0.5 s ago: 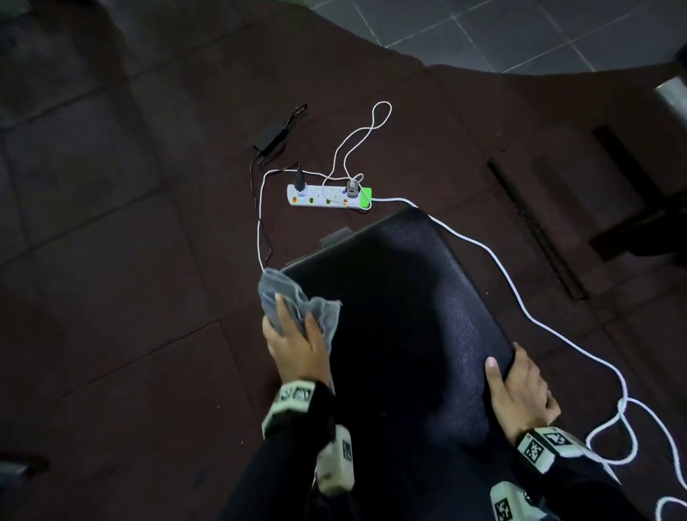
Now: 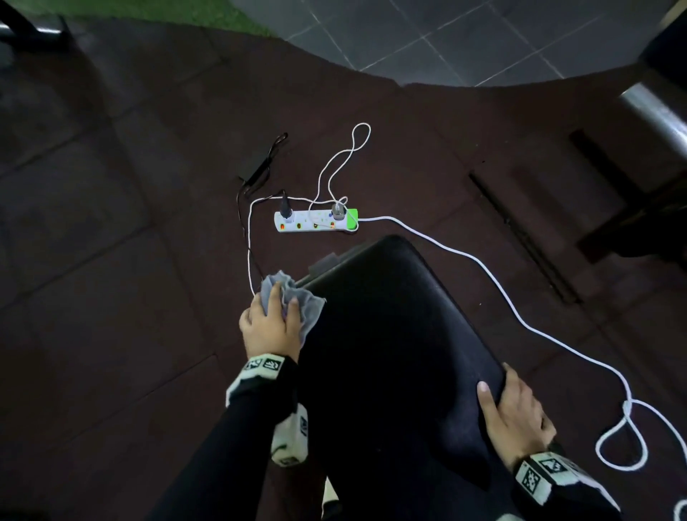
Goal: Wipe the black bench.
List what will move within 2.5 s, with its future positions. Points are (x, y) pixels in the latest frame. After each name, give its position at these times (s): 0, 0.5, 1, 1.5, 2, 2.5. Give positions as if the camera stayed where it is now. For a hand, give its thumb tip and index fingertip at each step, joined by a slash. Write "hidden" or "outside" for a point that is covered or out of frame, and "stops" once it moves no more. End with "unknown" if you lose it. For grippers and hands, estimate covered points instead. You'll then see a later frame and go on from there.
gray cleaning cloth: (292, 303) (375, 266) (361, 275) (419, 266) (477, 340) (543, 454)
left hand: (297, 298)/(280, 290) (379, 258)/(364, 235) (363, 280)/(357, 253) (439, 265)/(423, 247) (512, 361)/(484, 329) (566, 467)/(538, 437)
right hand: (484, 381)/(508, 365) (484, 382)/(510, 362) (483, 381)/(506, 362) (495, 391)/(499, 362) (574, 500)/(582, 478) outside/(600, 500)

